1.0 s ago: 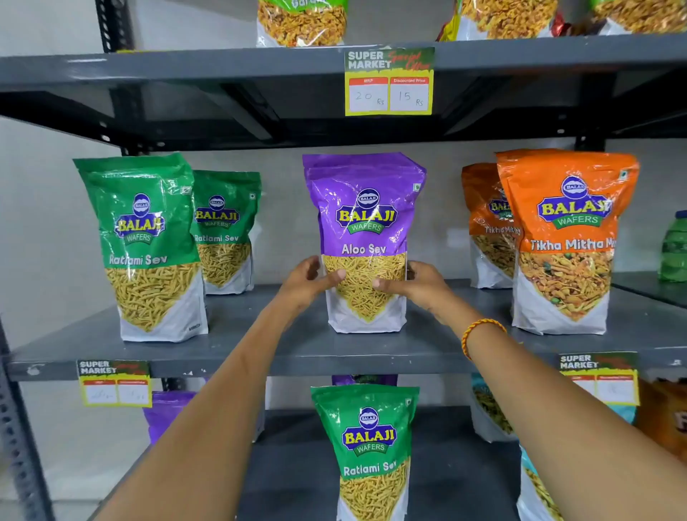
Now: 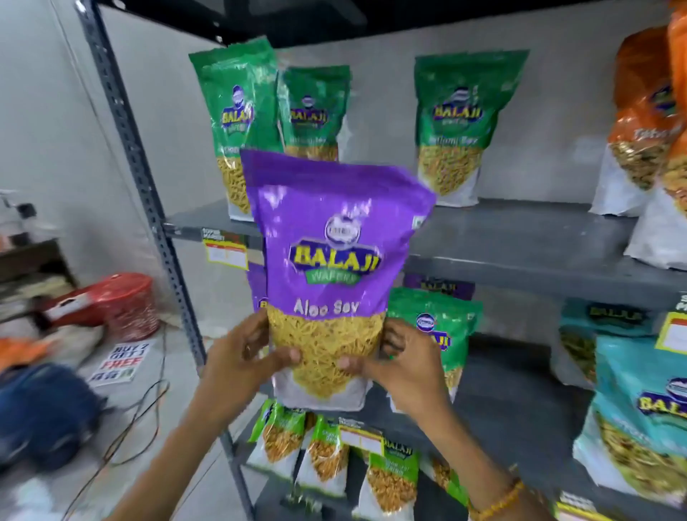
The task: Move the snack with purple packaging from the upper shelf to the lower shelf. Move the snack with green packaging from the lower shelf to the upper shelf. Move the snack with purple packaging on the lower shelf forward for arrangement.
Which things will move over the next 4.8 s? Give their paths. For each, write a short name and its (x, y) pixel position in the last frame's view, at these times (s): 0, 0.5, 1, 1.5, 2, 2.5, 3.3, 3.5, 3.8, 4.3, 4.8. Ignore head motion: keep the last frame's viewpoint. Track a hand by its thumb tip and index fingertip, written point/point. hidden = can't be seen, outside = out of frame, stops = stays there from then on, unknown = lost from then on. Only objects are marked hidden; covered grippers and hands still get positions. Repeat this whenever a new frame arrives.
purple Balaji Aloo Sev packet: (330, 281) (333, 340) stops
green Balaji Ratlami Sev packet: (438, 346) (438, 346) (438, 346) (424, 351) (476, 395) (464, 165) (438, 134) (438, 135) (439, 134) (440, 131) (437, 180)
left hand: (303, 361)/(295, 320) (323, 378)/(310, 354) (333, 371)/(313, 341) (418, 391)/(400, 359) (455, 450)/(446, 411) (443, 282)/(417, 241) (419, 191)/(405, 176) (402, 203)/(402, 185) (402, 215)/(413, 198) (403, 212)/(404, 189) (319, 377)/(314, 366)
right hand: (342, 370)/(358, 336) (341, 378)/(348, 356) (344, 366)/(360, 346) (426, 390)/(445, 374) (476, 453)/(488, 434) (490, 278)/(492, 255) (444, 180)/(458, 181) (451, 196)/(459, 188) (442, 211)/(457, 205) (448, 204)/(481, 190) (358, 366)/(366, 359)

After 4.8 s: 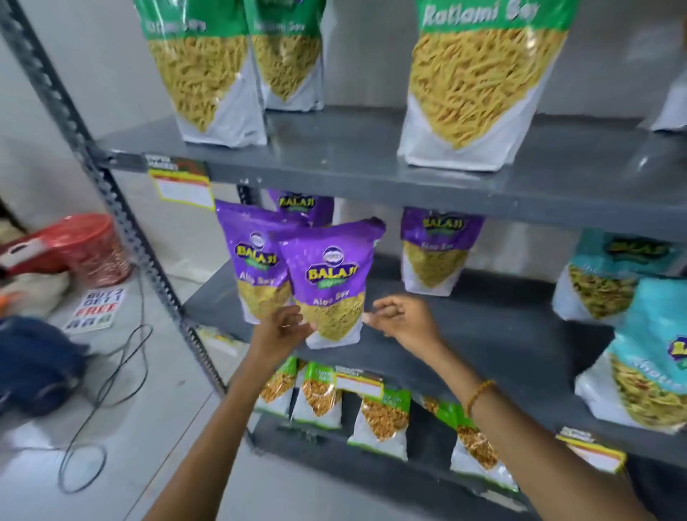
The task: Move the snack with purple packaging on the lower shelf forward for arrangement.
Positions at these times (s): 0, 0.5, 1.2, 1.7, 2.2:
purple Balaji Aloo Sev packet: (332, 285) (336, 285) (426, 287) (427, 293) (428, 300)
left hand: (315, 334)/(308, 321) (331, 332)/(308, 308) (410, 330)/(394, 305) (413, 325)/(403, 305) (410, 331)/(401, 311)
right hand: (360, 320)/(369, 312) (356, 326)/(361, 307) (432, 327)/(438, 312) (433, 336)/(441, 321) (431, 339)/(442, 331)

